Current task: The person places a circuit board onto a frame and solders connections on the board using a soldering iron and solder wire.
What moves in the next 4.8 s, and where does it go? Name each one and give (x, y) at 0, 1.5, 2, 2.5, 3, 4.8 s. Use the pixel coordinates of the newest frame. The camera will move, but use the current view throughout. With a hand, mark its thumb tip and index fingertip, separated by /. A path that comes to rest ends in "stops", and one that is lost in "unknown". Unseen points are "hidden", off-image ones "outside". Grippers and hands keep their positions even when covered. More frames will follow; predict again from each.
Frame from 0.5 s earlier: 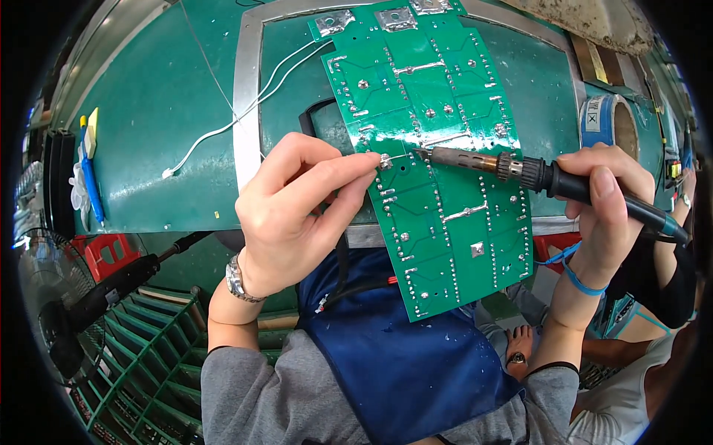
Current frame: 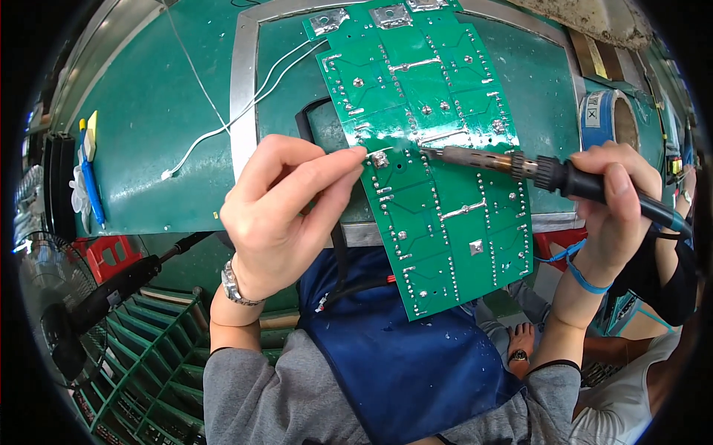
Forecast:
black-handled soldering iron: (551, 175) (636, 228) (555, 304) (539, 300) (548, 295) (596, 266)
thin silver solder wire: (371, 154) (406, 246) (423, 293) (426, 285) (417, 275) (367, 202)
left hand: (345, 175)/(355, 152) (379, 257)/(393, 244) (388, 300)/(417, 293) (390, 296)/(415, 287) (385, 289)/(410, 280) (350, 210)/(356, 194)
right hand: (612, 173)/(575, 161) (649, 264)/(649, 241) (596, 325)/(583, 300) (580, 313)/(565, 288) (593, 306)/(573, 285) (625, 296)/(621, 270)

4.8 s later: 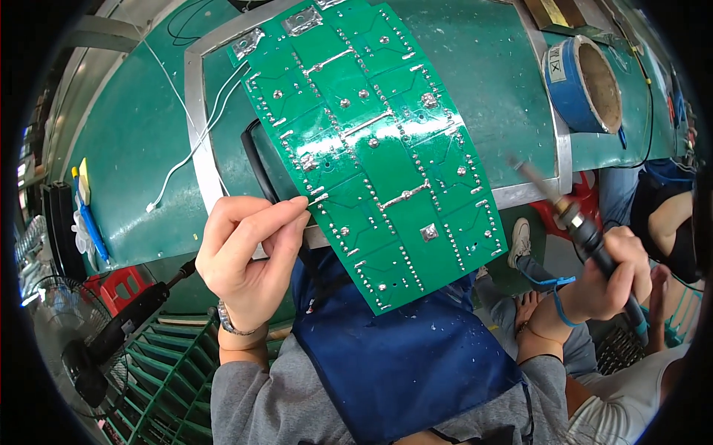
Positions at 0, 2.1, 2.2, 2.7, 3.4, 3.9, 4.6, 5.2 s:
black-handled soldering iron: (584, 234) (495, 152) (494, 147) (464, 109) (620, 148) (621, 138) (615, 148) (622, 145)
thin silver solder wire: (312, 202) (294, 176) (294, 177) (292, 176) (295, 178) (292, 175) (291, 167) (230, 160)
left hand: (300, 213)/(296, 197) (285, 190)/(278, 174) (284, 190)/(278, 174) (282, 189)/(274, 173) (287, 191)/(278, 174) (284, 187)/(276, 173) (280, 180)/(272, 167) (223, 174)/(217, 161)
right hand: (623, 264)/(615, 234) (566, 156)/(529, 132) (564, 153)/(529, 129) (544, 83)/(507, 89) (665, 189)/(645, 159) (652, 184)/(640, 154) (631, 165)/(629, 151) (650, 178)/(642, 155)

